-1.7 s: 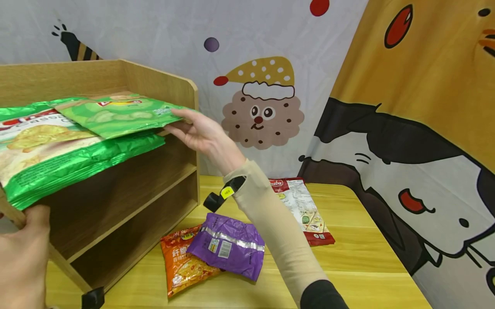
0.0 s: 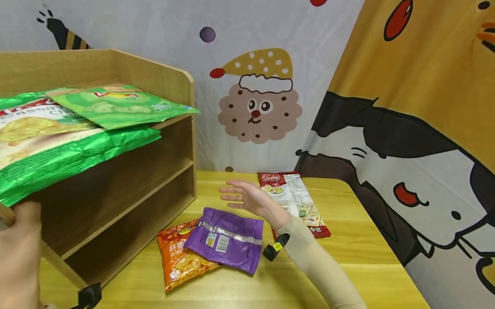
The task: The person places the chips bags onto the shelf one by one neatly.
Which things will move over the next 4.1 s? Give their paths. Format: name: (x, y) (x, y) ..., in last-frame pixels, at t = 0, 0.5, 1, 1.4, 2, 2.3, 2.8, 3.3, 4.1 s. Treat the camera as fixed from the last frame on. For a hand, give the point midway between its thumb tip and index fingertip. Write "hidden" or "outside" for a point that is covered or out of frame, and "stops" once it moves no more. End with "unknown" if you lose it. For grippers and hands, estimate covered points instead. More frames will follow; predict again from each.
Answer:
purple Krax chips bag: (226, 239) (226, 239) (226, 239) (226, 239) (225, 237) (225, 237) (232, 232) (228, 221) (232, 210)
left hand: (10, 202) (10, 218) stops
right hand: (229, 183) (234, 198) (221, 227) (211, 249) (211, 254) (216, 251) (227, 247) (226, 231) (236, 202)

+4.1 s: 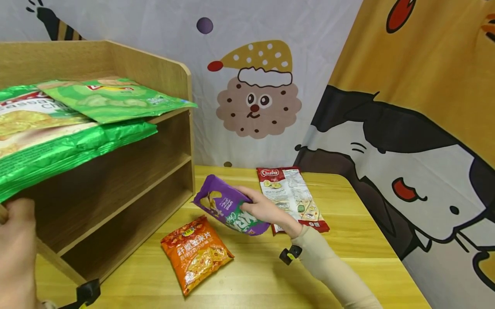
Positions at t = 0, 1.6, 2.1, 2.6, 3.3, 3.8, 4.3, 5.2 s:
purple Krax chips bag: (231, 206) (248, 216) (249, 219) (247, 220) (246, 217) (250, 216) (253, 211) (240, 227)
right hand: (235, 198) (261, 190) (273, 196) (276, 205) (270, 207) (270, 197) (267, 191) (252, 202)

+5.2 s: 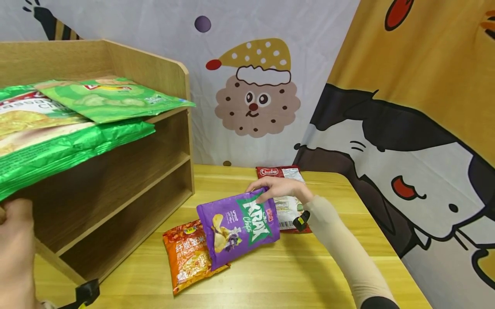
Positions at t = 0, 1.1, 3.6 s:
purple Krax chips bag: (239, 226) (241, 228) (213, 189)
left hand: (3, 217) (3, 218) outside
right hand: (251, 201) (246, 188) (237, 169)

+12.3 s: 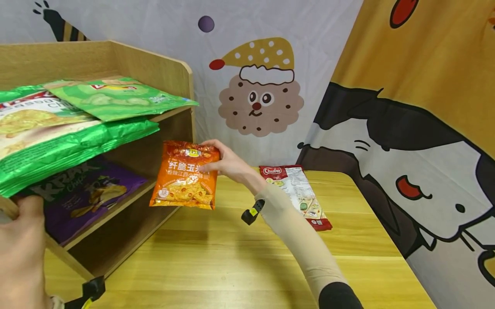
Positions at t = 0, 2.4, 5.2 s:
orange corn chips bag: (186, 175) (145, 160) (147, 154)
right hand: (201, 157) (159, 138) (194, 161)

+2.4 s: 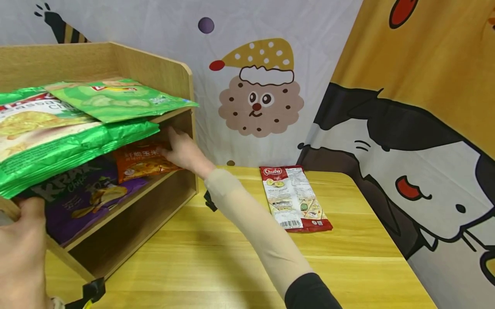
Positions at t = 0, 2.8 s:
right hand: (159, 139) (194, 161)

